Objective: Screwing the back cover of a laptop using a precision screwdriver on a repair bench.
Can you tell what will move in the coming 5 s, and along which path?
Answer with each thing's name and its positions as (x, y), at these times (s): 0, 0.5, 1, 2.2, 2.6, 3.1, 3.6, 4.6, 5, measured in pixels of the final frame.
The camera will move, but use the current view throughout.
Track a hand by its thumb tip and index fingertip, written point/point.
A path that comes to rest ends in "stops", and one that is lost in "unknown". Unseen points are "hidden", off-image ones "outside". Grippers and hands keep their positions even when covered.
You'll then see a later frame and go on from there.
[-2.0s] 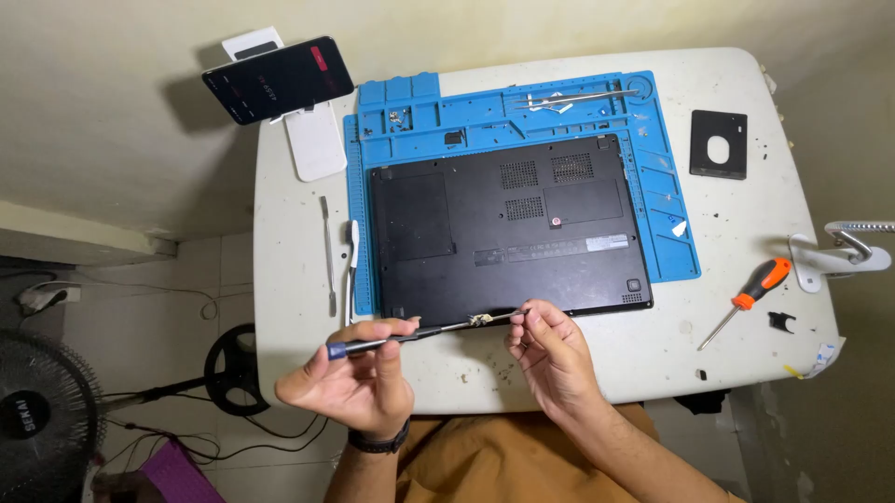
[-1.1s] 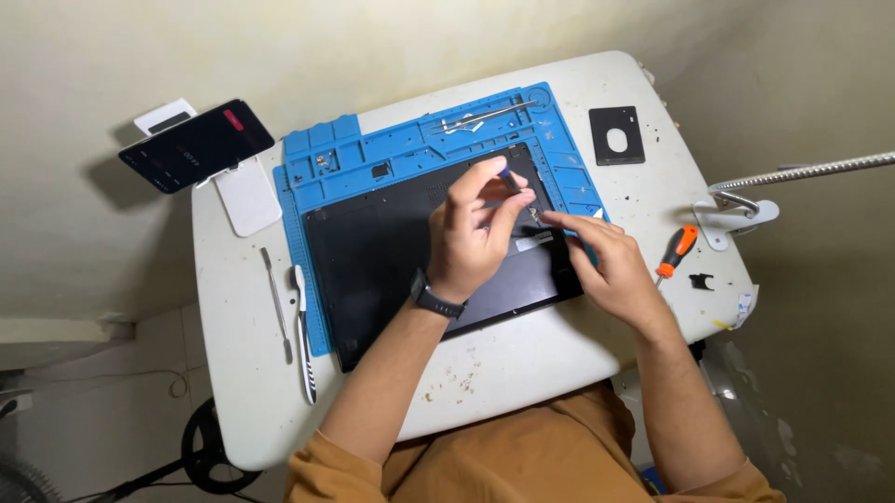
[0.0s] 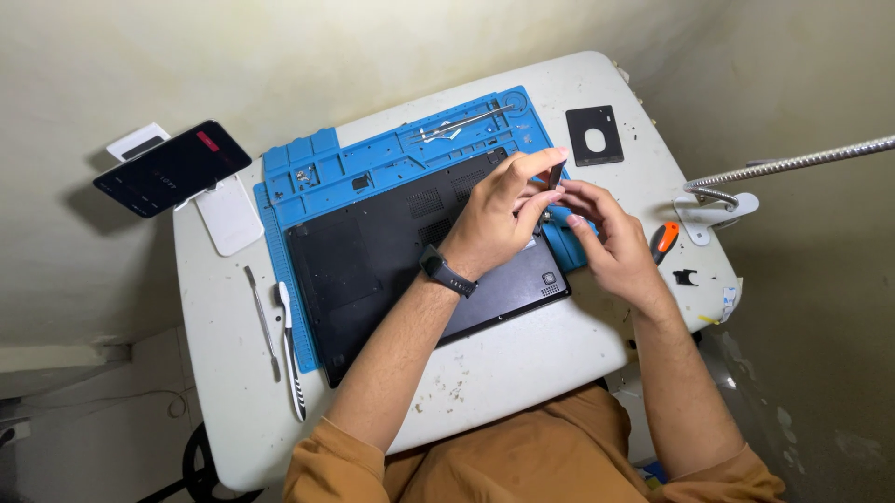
black precision screwdriver with blue cap: (554, 179) (567, 178) (556, 172) hidden hidden (533, 187) (463, 265) (417, 283) (418, 282)
left hand: (556, 189)/(562, 147) (577, 184)/(577, 162) (567, 180)/(561, 161) (585, 186)/(575, 180) (576, 182)/(571, 174) (541, 191)/(534, 164) (448, 262)/(401, 236) (394, 288)/(327, 290) (397, 286)/(330, 290)
right hand: (575, 217)/(564, 181) (549, 198)/(588, 169) (545, 202)/(583, 161) (555, 200)/(589, 156) (553, 197)/(590, 178) (557, 209)/(577, 184) (529, 271)/(523, 272) (549, 255)/(541, 256) (546, 254)/(538, 256)

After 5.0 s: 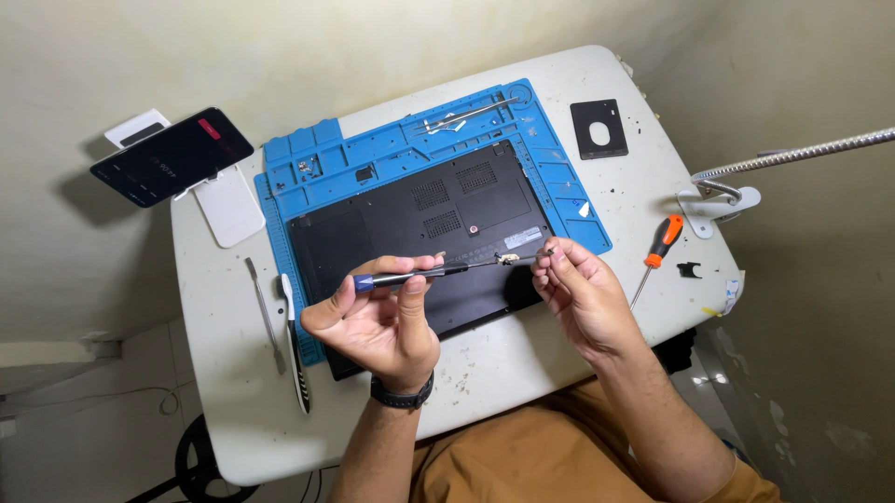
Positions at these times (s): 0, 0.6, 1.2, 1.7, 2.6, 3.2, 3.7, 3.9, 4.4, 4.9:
black precision screwdriver with blue cap: (434, 272) (435, 273) (465, 265) (573, 227) (604, 235) (618, 253) (617, 249) (623, 246) (621, 250) (616, 258)
left hand: (412, 277)/(345, 280) (413, 280)/(346, 286) (448, 272)/(382, 271) (579, 229)/(573, 197) (609, 237)/(620, 213) (652, 262)/(641, 254) (639, 254)/(631, 248) (630, 252)/(635, 253) (633, 255)/(637, 257) (644, 265)/(636, 261)
right hand: (555, 247)/(546, 249) (558, 247)/(549, 249) (564, 252)/(547, 239) (579, 270)/(574, 255) (579, 276)/(578, 266) (607, 260)/(646, 240) (599, 253)/(645, 242) (596, 268)/(638, 232) (602, 267)/(629, 235) (609, 263)/(653, 238)

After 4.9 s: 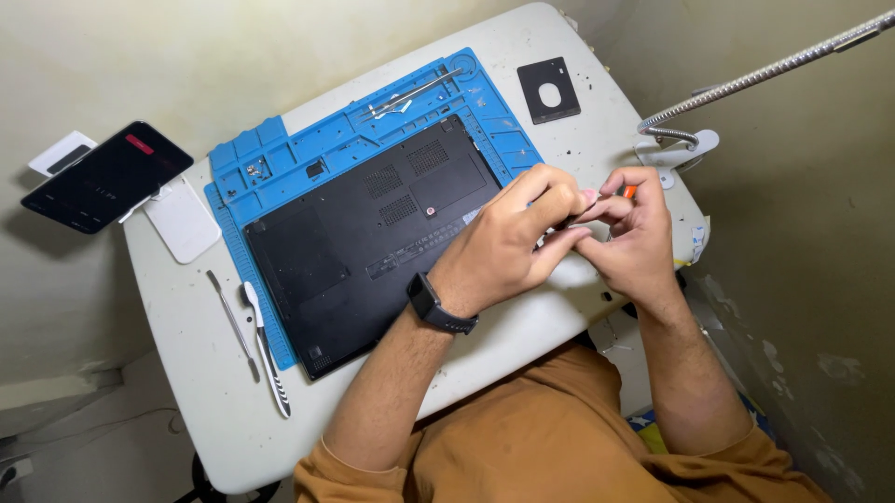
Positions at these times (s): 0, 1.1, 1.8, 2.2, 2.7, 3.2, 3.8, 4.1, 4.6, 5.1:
black precision screwdriver with blue cap: (568, 219) hidden (447, 261) (412, 271) (404, 279) (366, 306) (380, 314) (357, 307) (360, 294) (421, 253)
left hand: (587, 223)/(578, 221) (570, 216)/(583, 229) (425, 265)/(382, 243) (389, 275)/(344, 261) (376, 288)/(333, 279) (333, 320)/(277, 329) (356, 334)/(295, 347) (357, 315)/(274, 325) (366, 298)/(295, 293) (431, 255)/(402, 226)
right hand: (568, 226)/(607, 194) (566, 225)/(592, 197) (526, 268)/(521, 252) (487, 272)/(481, 268) (489, 274)/(483, 283) (521, 258)/(511, 261) (511, 262)/(499, 264) (491, 266)/(481, 271) (459, 280)/(453, 283) (462, 279)/(460, 276)

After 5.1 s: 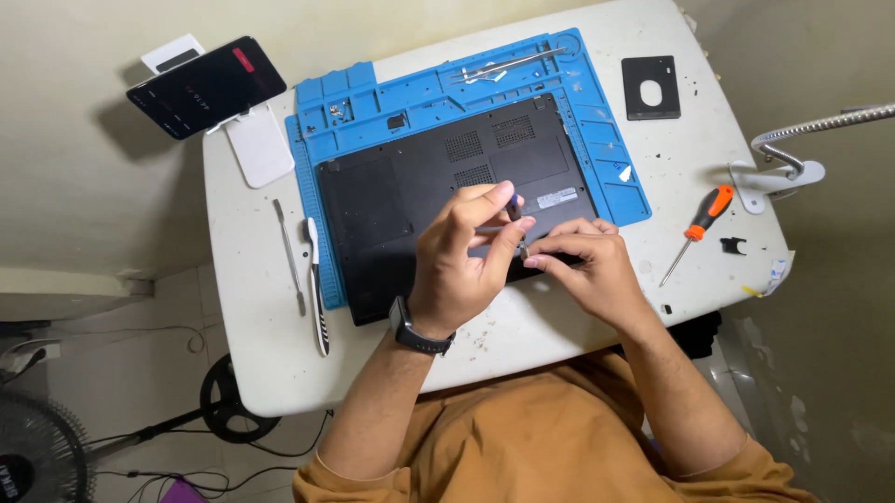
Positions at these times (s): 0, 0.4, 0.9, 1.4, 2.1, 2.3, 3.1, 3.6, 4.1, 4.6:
black precision screwdriver with blue cap: (516, 218) (539, 217) hidden hidden hidden hidden hidden hidden hidden hidden
left hand: (523, 223)/(506, 186) (544, 224)/(540, 193) (552, 244)/(571, 232) (572, 244)/(575, 242) (571, 246)/(582, 250) (569, 241)/(577, 241) (562, 243)/(571, 254) (565, 245)/(579, 252) (563, 249)/(575, 254) (573, 250)/(593, 247)
right hand: (531, 259)/(530, 255) (535, 261)/(535, 256) (555, 266)/(547, 232) (555, 254)/(569, 221) (566, 253)/(589, 221) (561, 252)/(595, 234) (565, 250)/(599, 242) (561, 252)/(602, 246) (557, 245)/(597, 234) (564, 253)/(599, 235)

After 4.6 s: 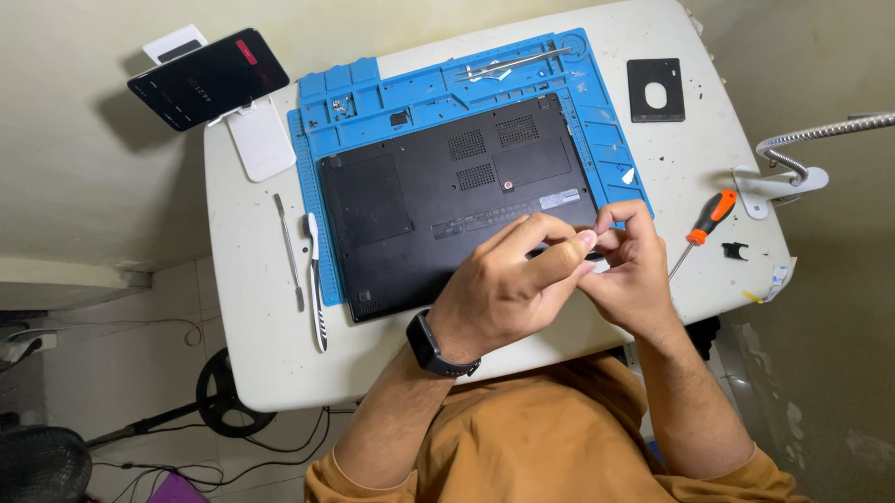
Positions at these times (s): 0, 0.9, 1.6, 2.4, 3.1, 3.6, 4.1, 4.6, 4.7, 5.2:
black precision screwdriver with blue cap: hidden hidden hidden (449, 255) (418, 263) (308, 336) (321, 370) (327, 386) (319, 381) (328, 324)
left hand: (577, 252)/(597, 250) (555, 252)/(590, 258) (564, 250)/(600, 254) (431, 246)/(377, 226) (419, 259)/(363, 250) (282, 343)/(213, 358) (300, 381)/(239, 430) (344, 388)/(246, 440) (335, 383)/(235, 431) (338, 319)/(252, 334)
right hand: (566, 255)/(602, 237) (578, 246)/(601, 239) (578, 244)/(626, 267) (525, 275)/(517, 256) (484, 271)/(482, 267) (484, 266)/(476, 268) (467, 300)/(458, 300) (465, 300)/(456, 300) (467, 299)/(459, 300) (447, 282)/(416, 256)

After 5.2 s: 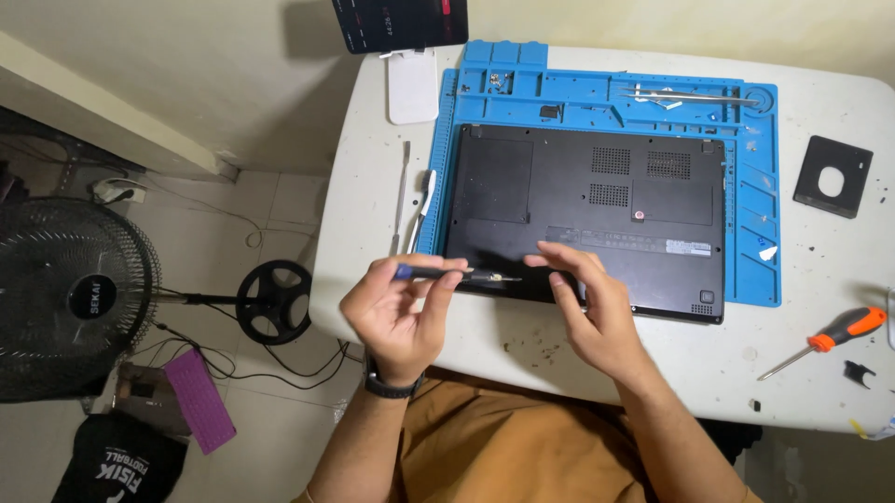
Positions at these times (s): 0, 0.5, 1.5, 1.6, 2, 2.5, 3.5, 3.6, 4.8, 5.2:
black precision screwdriver with blue cap: (450, 274) (483, 258) hidden hidden hidden hidden hidden hidden hidden hidden
left hand: (455, 273)/(387, 256) (492, 258)/(464, 229) (538, 276)/(558, 259) (542, 275)/(561, 264) (550, 277)/(567, 262) (550, 279)/(560, 268) (547, 280)/(550, 276) (546, 281)/(553, 277) (531, 274)/(552, 266) (542, 285)/(562, 284)
right hand: (555, 279)/(537, 244) (542, 303)/(517, 262) (546, 287)/(542, 239) (538, 278)/(540, 232) (534, 285)/(554, 239) (527, 283)/(553, 244) (530, 285)/(542, 215) (532, 285)/(542, 218) (529, 277)/(553, 249) (538, 279)/(552, 266)

